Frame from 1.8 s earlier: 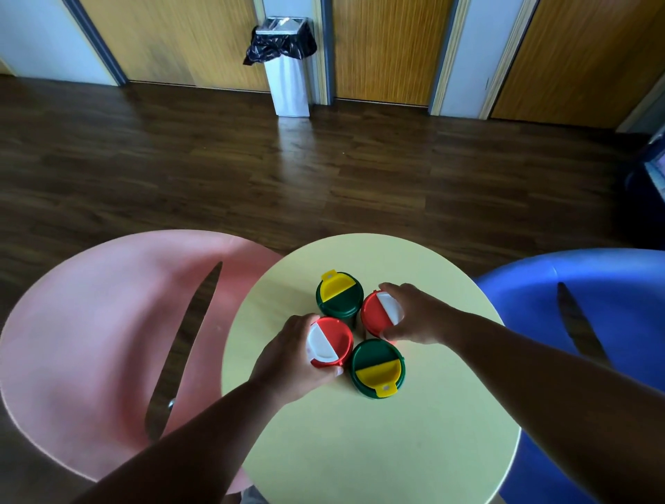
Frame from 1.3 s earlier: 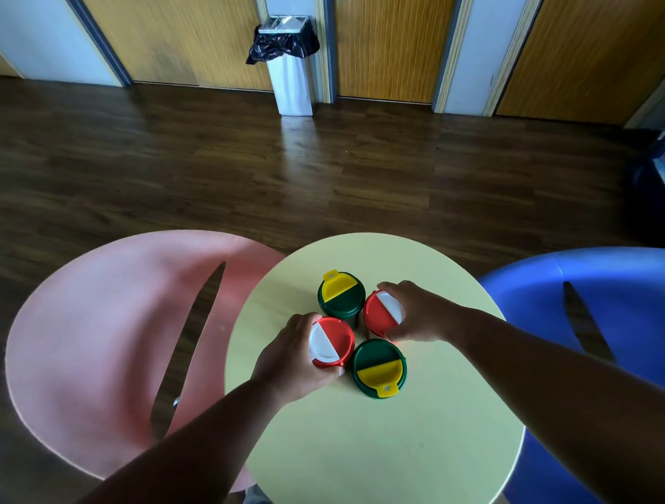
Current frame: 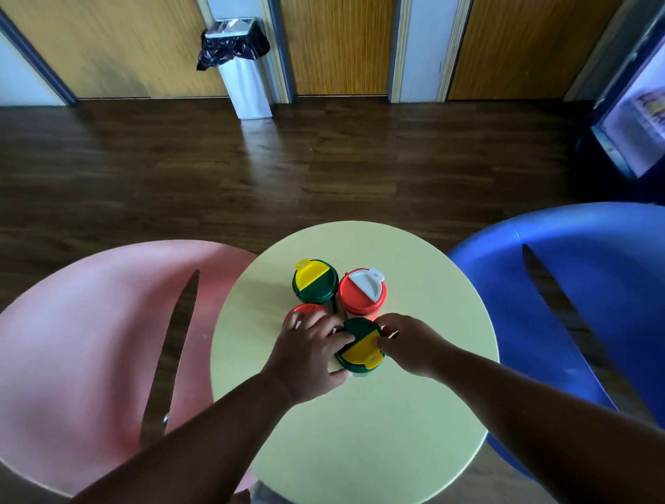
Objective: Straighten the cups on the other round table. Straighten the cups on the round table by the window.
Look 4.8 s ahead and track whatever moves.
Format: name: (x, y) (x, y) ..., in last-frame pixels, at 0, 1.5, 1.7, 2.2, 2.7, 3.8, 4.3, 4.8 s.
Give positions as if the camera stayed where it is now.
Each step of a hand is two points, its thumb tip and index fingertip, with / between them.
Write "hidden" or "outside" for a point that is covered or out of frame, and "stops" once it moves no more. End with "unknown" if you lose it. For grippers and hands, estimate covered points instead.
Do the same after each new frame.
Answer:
red cup with white lid flap: (306, 314) (311, 328) (313, 326) (312, 326) (314, 334) hidden hidden hidden
left hand: (347, 372)/(349, 343) (322, 355)/(303, 304) (323, 353)/(304, 302) (326, 350)/(304, 300) (323, 297)/(317, 286) outside unknown
right hand: (377, 335)/(370, 330) (354, 371)/(366, 327) (354, 369)/(365, 325) (353, 369)/(368, 316) (380, 304)/(386, 286) outside unknown

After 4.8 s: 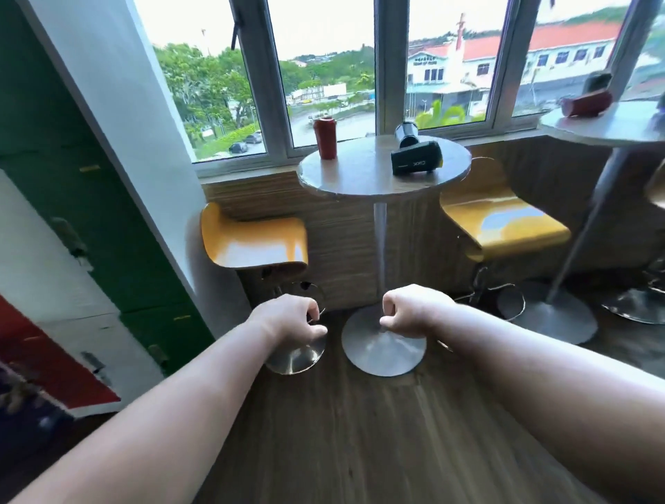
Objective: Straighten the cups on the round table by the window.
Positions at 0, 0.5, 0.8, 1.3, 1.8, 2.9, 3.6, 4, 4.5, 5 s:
green cup with yellow lid flap: (417, 159) (417, 159) (417, 159) (420, 154) (406, 131) stops
left hand: (326, 329)/(318, 323) (403, 203)/(394, 202) (417, 166)/(409, 157) (420, 164)/(416, 140) (411, 149)/(398, 124) (410, 139)/(383, 119) (441, 120)/(419, 104) (420, 133)/(398, 127) (428, 129)/(406, 105) (432, 131)/(417, 111)
right hand: (381, 321)/(392, 320) (431, 207)/(435, 208) (441, 162)/(441, 163) (427, 165)/(423, 141) (415, 132)/(401, 117) (409, 122)/(398, 115) (422, 122)/(420, 129) (418, 121)/(418, 129) (421, 107)/(416, 114) (423, 119)/(417, 109)

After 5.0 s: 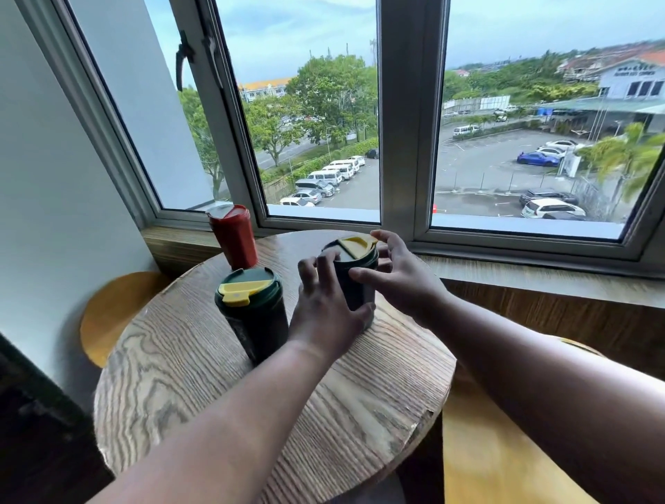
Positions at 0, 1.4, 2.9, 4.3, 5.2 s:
green cup with yellow lid flap: (354, 275) (317, 287) (312, 286) stops
red cup with white lid flap: (234, 236) (234, 236) (234, 236) (233, 236) (271, 250)
left hand: (372, 303)/(339, 253) (276, 294)/(263, 253) (271, 304)/(274, 254) (236, 238)/(226, 214) (253, 277)/(269, 236)
right hand: (353, 273)/(369, 237) (284, 294)/(330, 243) (290, 297)/(316, 248) (234, 212)/(235, 219) (267, 236)/(281, 239)

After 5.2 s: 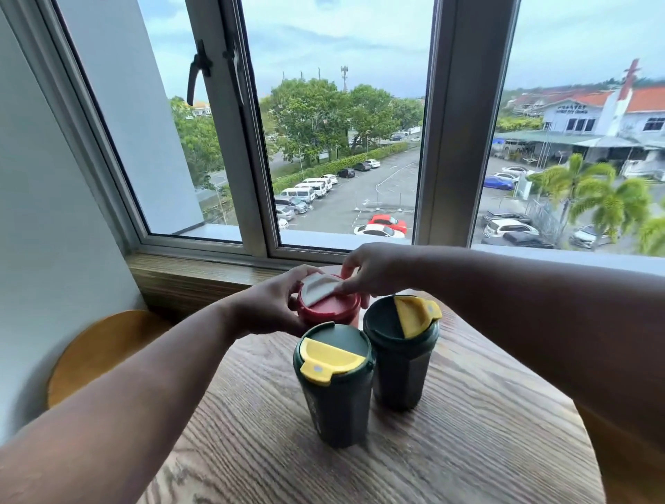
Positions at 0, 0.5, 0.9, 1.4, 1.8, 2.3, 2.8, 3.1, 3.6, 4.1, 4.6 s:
green cup with yellow lid flap: (336, 385) (336, 385) (336, 385) (336, 385) (344, 388) (344, 388) (347, 388) (345, 387) (353, 385) stops
left hand: (313, 338)/(324, 283) (318, 339)/(332, 285) (318, 341)/(328, 281) (320, 330)/(306, 319) (378, 374)/(331, 309) (376, 376)/(328, 315) (382, 376)/(329, 318) (380, 371)/(332, 309) (389, 367)/(333, 312) (386, 366)/(333, 309) (377, 320)/(347, 300)
right hand: (333, 287)/(344, 289) (338, 289)/(349, 286) (338, 290)/(348, 285) (389, 307)/(386, 277) (402, 363)/(390, 281) (402, 354)/(389, 279) (403, 355)/(388, 282) (402, 353)/(389, 279) (405, 353)/(392, 280) (403, 356)/(389, 280) (416, 299)/(414, 272)

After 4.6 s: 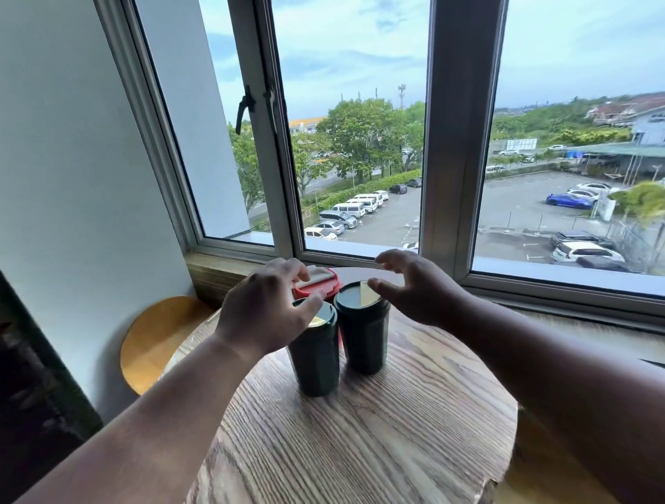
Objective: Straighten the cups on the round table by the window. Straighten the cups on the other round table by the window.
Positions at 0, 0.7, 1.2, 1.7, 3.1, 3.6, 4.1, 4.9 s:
left hand: (323, 291)/(308, 278) (500, 408)/(492, 369) outside unknown
right hand: (366, 283)/(374, 265) (531, 425)/(559, 430) outside unknown

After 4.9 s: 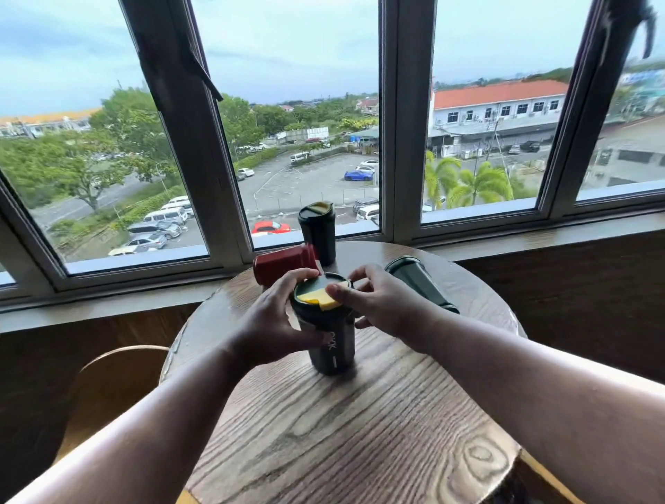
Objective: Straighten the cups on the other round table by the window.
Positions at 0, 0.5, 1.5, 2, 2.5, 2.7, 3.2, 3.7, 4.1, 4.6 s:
green cup with yellow lid flap: (326, 323) (330, 319) (335, 310) stops
green cup with yellow lid flap: (421, 284) (421, 284) (418, 297) (420, 282) (415, 280) (415, 281) (412, 283) (405, 286) stops
left hand: (330, 337)/(318, 272) (327, 332)/(330, 274) (432, 277)/(390, 265) (433, 275)/(388, 240) (429, 281)/(387, 246) (430, 285)/(392, 251) (428, 287)/(395, 249) (367, 212)/(352, 201) (291, 270)/(283, 243) (299, 281)/(287, 243)
right hand: (324, 285)/(342, 279) (341, 273)/(356, 283) (408, 262)/(413, 279) (424, 257)/(411, 242) (426, 279)/(421, 241) (430, 285)/(424, 244) (432, 288)/(424, 244) (381, 221)/(381, 223) (332, 247)/(319, 240) (324, 255)/(306, 243)

